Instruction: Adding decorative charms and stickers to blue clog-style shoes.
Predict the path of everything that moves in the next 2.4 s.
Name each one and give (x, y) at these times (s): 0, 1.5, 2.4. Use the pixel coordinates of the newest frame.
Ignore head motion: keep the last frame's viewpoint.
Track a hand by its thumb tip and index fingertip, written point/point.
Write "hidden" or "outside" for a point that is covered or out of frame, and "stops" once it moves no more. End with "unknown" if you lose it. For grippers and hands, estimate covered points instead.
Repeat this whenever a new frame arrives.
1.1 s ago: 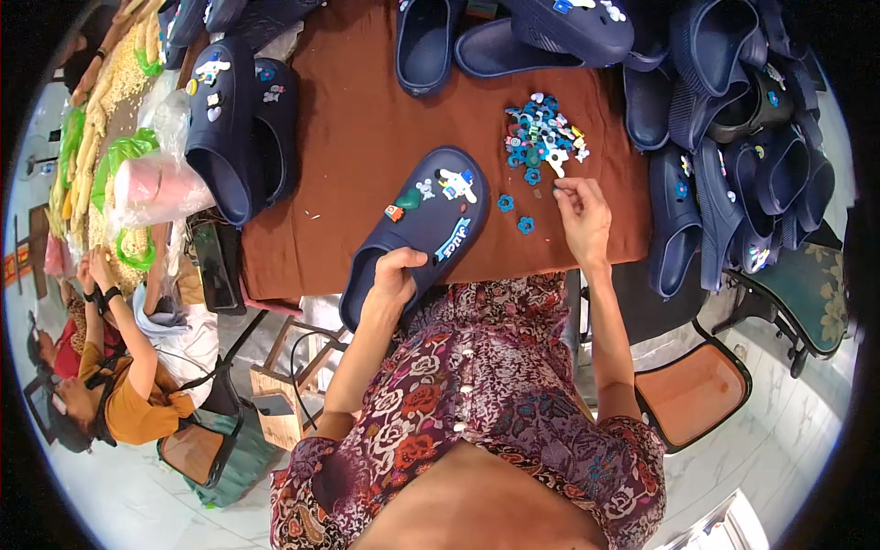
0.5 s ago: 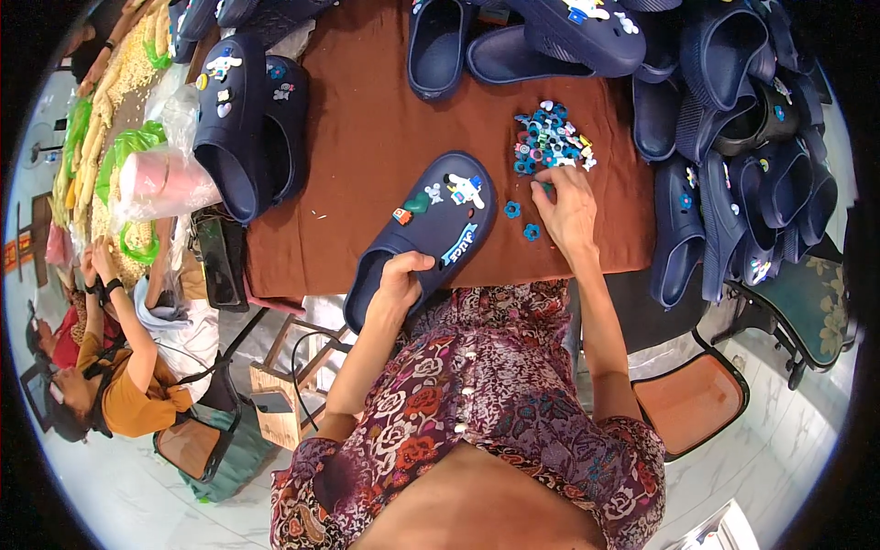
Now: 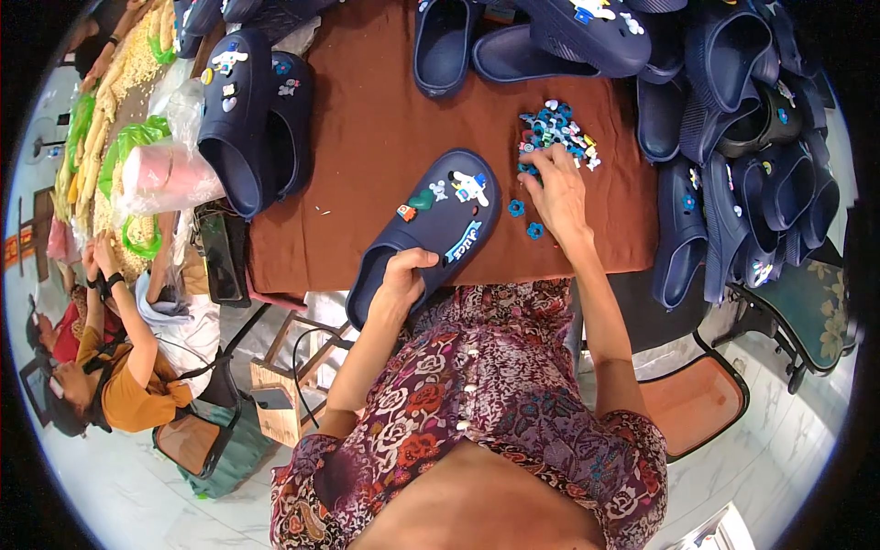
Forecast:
right hand: (527, 177)/(528, 160) (483, 209)/(489, 207) (495, 212)/(505, 202)

